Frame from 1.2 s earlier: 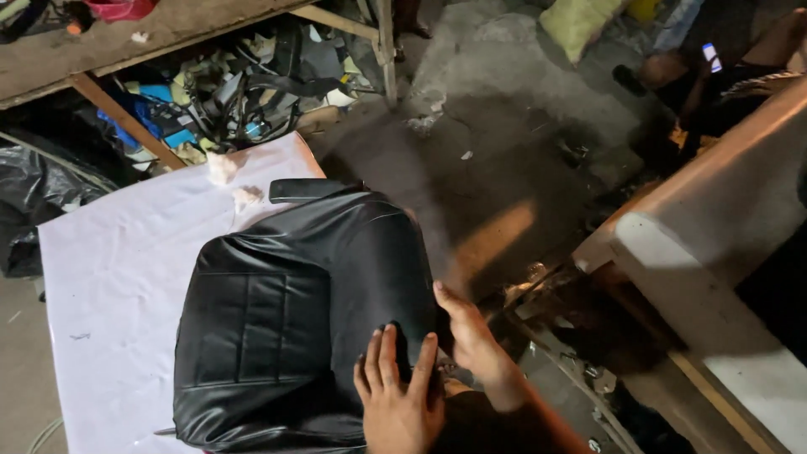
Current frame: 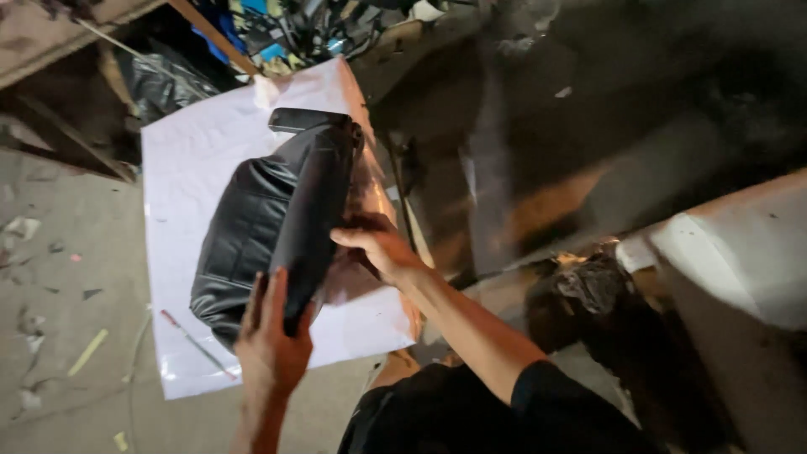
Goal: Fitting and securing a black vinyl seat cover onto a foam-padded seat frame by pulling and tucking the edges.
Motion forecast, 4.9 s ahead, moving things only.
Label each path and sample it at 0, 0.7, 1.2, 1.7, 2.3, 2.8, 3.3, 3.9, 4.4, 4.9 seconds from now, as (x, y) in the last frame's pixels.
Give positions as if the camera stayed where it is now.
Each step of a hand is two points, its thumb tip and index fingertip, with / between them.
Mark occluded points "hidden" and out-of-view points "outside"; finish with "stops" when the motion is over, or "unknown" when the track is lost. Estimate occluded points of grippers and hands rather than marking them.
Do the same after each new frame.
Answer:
seat with black vinyl cover: (280, 227) (95, 221) (41, 177) (31, 161) (10, 168) (27, 164) (45, 187) (219, 184) (315, 191) (312, 199)
left hand: (307, 306)/(277, 272) outside outside outside outside (58, 283)/(42, 285) (111, 290)/(90, 296) (264, 286)/(223, 278) (346, 297)/(315, 282) (320, 301)/(293, 287)
right hand: (331, 235)/(331, 235) (34, 141)/(67, 145) outside unknown

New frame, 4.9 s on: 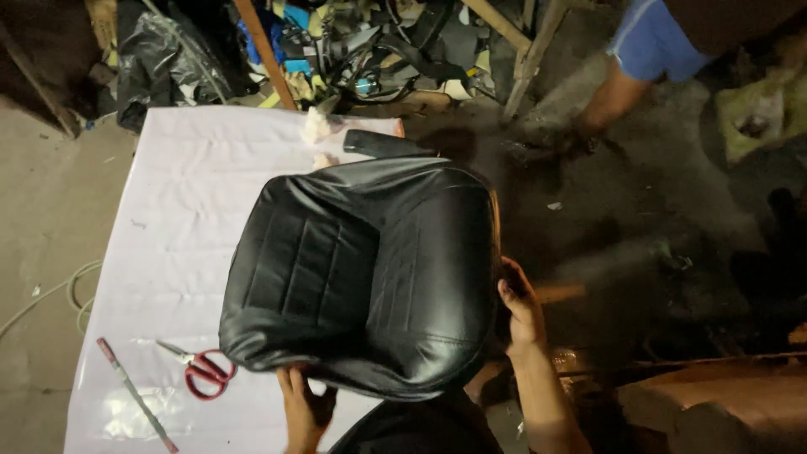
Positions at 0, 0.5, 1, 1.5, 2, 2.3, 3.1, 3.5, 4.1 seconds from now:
seat with black vinyl cover: (366, 277) (346, 277) (355, 278) (369, 275) (370, 279) (369, 280) (368, 277) (380, 270) (367, 276)
left hand: (328, 383)/(305, 363) (297, 382)/(266, 362) (379, 410)/(389, 421) (399, 395)/(401, 389) (410, 385)/(403, 388) (417, 386)/(406, 388) (394, 400)/(404, 414) (408, 395)/(411, 384) (399, 403)/(402, 403)
right hand: (498, 283)/(499, 260) (462, 317)/(452, 298) (463, 312)/(448, 304) (431, 366)/(437, 370) (421, 385)/(426, 381) (418, 381)/(420, 374) (419, 381)/(444, 392) (424, 385)/(440, 387) (428, 379)/(443, 387)

